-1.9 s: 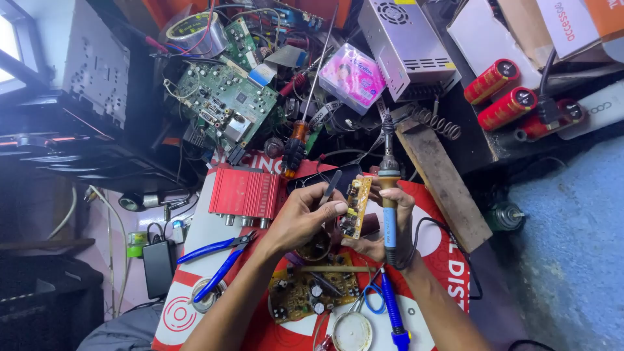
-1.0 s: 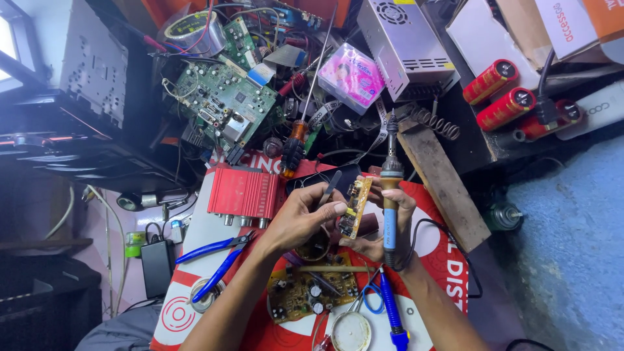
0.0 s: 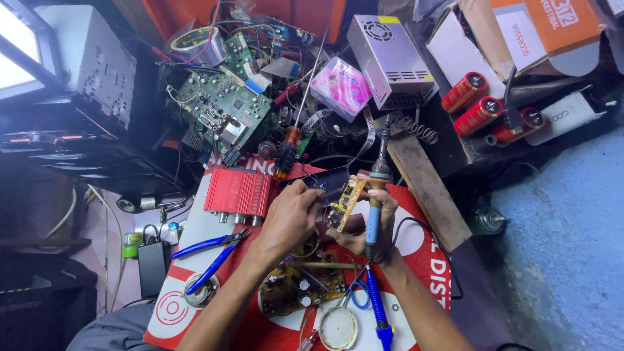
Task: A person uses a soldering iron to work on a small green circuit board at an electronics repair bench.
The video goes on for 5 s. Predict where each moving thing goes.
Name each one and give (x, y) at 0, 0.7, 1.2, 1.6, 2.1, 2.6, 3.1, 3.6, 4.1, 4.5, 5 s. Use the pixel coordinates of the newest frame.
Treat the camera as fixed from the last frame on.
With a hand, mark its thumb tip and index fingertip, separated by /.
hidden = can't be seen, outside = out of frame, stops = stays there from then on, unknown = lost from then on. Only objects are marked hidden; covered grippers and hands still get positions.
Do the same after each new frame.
small green and tan circuit board: (347, 203) (344, 203) (340, 203) (340, 206) (345, 203) (349, 200) (348, 202) (351, 200) (354, 200) (359, 195) (340, 203)
soldering iron with light blue grip: (377, 191) (373, 190) (368, 193) (367, 196) (377, 194) (379, 192) (380, 193) (385, 193) (387, 194) (395, 194) (370, 201)
blue-handled cutting pliers: (218, 251) (218, 251) (221, 251) (226, 260) (275, 240) (300, 188) (285, 187) (290, 207) (299, 197) (309, 212) (301, 224)
left hand: (318, 206)/(323, 197) (304, 214)/(311, 210) (231, 264)/(214, 238) (228, 278)/(219, 250) (292, 226)/(295, 219) (314, 180)/(318, 176) (303, 180)/(307, 193) (289, 180)/(298, 188) (316, 206)/(311, 160) (314, 233)/(321, 196) (301, 241)/(301, 210)
right hand: (324, 230)/(371, 191) (324, 230)/(367, 193) (321, 232)/(358, 194) (319, 236)/(357, 200) (321, 223)/(368, 196) (326, 220)/(371, 193) (324, 221)/(370, 194) (328, 218)/(375, 198) (327, 213)/(376, 194) (332, 208)/(385, 197) (320, 223)/(361, 206)

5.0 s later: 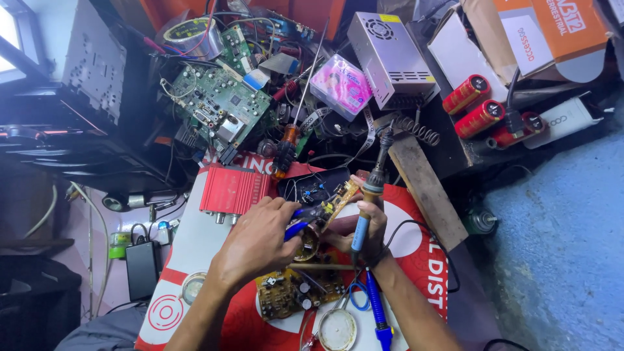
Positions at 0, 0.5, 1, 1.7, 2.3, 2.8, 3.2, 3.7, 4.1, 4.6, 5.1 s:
small green and tan circuit board: (339, 200) (339, 198) (338, 204) (341, 196) (351, 190) (348, 188) (342, 190) (338, 194) stops
soldering iron with light blue grip: (371, 198) (372, 195) (380, 189) (373, 192) (381, 189) (379, 189) (372, 192) (366, 195) stops
blue-handled cutting pliers: (301, 220) (313, 211) (312, 214) (306, 207) (293, 195) (306, 209) (307, 205) (305, 206) (302, 204) stops
left hand: (300, 238)/(299, 207) (328, 224)/(321, 197) (326, 220)/(329, 195) (324, 207)/(325, 177) (312, 209)/(316, 190) (303, 227)/(302, 177) (296, 216)/(302, 178) (289, 217)/(292, 199) (285, 212)/(291, 200) (283, 208)/(287, 186) (283, 206)/(287, 188)
right hand: (319, 220)/(361, 203) (322, 223)/(363, 199) (338, 215)/(371, 197) (348, 207)/(363, 198) (350, 201)/(372, 193) (342, 202)/(369, 196) (332, 205)/(361, 198) (330, 208)/(356, 201) stops

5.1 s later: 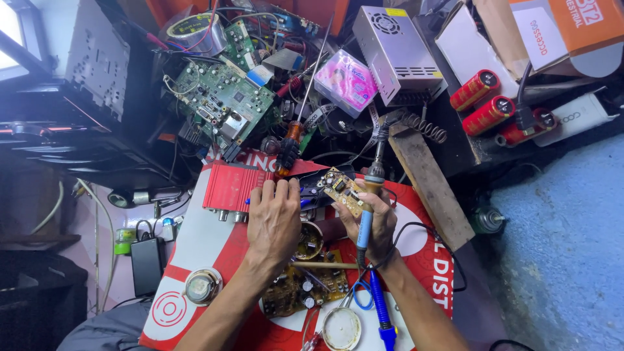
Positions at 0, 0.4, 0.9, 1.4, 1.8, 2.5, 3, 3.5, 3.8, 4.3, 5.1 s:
small green and tan circuit board: (343, 191) (344, 191) (342, 193) (342, 193) (345, 191) (344, 199) (342, 200) (341, 202) (345, 204) (353, 207) (350, 191)
soldering iron with light blue grip: (372, 191) (373, 191) (369, 193) (367, 191) (376, 192) (379, 194) (378, 194) (380, 197) (382, 195) (385, 195) (384, 173)
blue-handled cutting pliers: (304, 200) (304, 199) (304, 202) (305, 201) (300, 199) (299, 215) (278, 232) (274, 248) (268, 247) (258, 247) (258, 247)
left hand: (287, 203)/(291, 184) (286, 203)/(292, 179) (287, 207)/(289, 193) (288, 203)/(289, 188) (285, 200)/(288, 184) (306, 219)/(292, 199) (283, 244)/(271, 225) (262, 233)/(266, 239) (285, 235)/(279, 230) (329, 195)/(331, 194) (324, 187)/(332, 182)
right hand: (336, 204)/(360, 198) (336, 203)/(361, 197) (332, 204)/(357, 197) (333, 204)/(356, 195) (338, 206)/(364, 199) (341, 212)/(370, 201) (339, 215)/(368, 200) (340, 219)/(371, 204) (345, 217)/(373, 203) (355, 216)/(375, 203) (359, 191)/(373, 180)

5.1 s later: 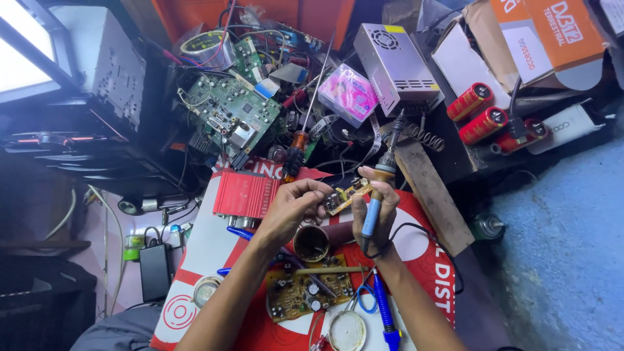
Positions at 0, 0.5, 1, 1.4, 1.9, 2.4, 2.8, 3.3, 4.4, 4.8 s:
left hand: (323, 194)/(331, 189) (328, 199)/(333, 191) (333, 212)/(336, 199) (336, 217)/(337, 202) (332, 194)/(333, 185) (324, 188)/(329, 178) (326, 199)/(329, 188) (325, 204)/(327, 187) (329, 207)/(322, 194) (329, 207)/(321, 193)
right hand: (356, 197)/(370, 187) (332, 218)/(376, 192) (339, 217)/(378, 190) (337, 218)/(375, 192) (359, 197)/(377, 190) (351, 195)/(376, 190) (350, 194)/(376, 189) (348, 194)/(380, 186) (348, 199)/(378, 192) (346, 200)/(377, 194)

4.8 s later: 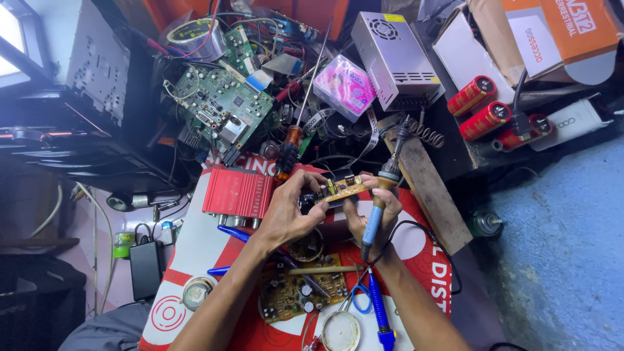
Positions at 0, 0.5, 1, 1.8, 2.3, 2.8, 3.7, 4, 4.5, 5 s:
soldering iron with light blue grip: (383, 187) (385, 188) (385, 187) (386, 186) (385, 184) (374, 190) (366, 193) (365, 192) stops
left hand: (324, 205)/(316, 191) (327, 205)/(317, 192) (329, 204)/(317, 186) (323, 204)/(321, 187) (324, 202)/(323, 187) (332, 198)/(327, 182) (326, 186)/(329, 175) (324, 182)/(328, 171) (322, 181)/(327, 171) (326, 188)/(332, 176)
right hand: (342, 198)/(374, 192) (343, 197)/(376, 193) (343, 193)/(375, 190) (344, 192)/(376, 187) (343, 192)/(377, 187) (330, 204)/(364, 195) (325, 205)/(356, 199) (327, 205)/(355, 199) (329, 204)/(355, 198) (331, 200)/(355, 192)

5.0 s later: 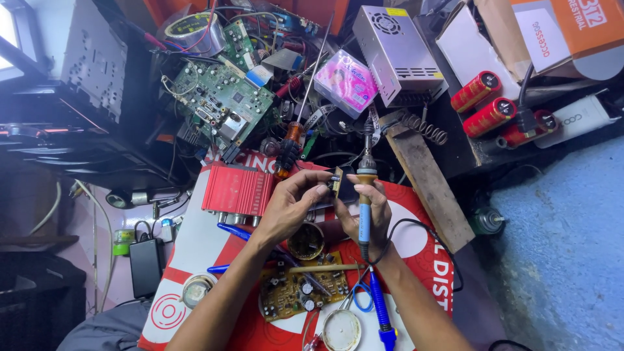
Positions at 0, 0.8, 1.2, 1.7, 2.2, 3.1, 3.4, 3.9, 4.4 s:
soldering iron with light blue grip: (366, 185) (368, 183) (367, 183) (378, 180) (378, 179) (379, 179) (378, 179) (380, 178) (396, 182)
left hand: (327, 185)/(333, 174) (320, 183)/(326, 177) (323, 192)/(320, 179) (328, 193)/(324, 184) stops
right hand: (332, 198)/(356, 190) (332, 197)/(358, 189) (334, 198)/(356, 188) (331, 200)/(368, 186) (330, 202)/(367, 183) (330, 206)/(368, 183) (330, 206)/(368, 182) (332, 204)/(371, 181) (381, 204)/(388, 182)

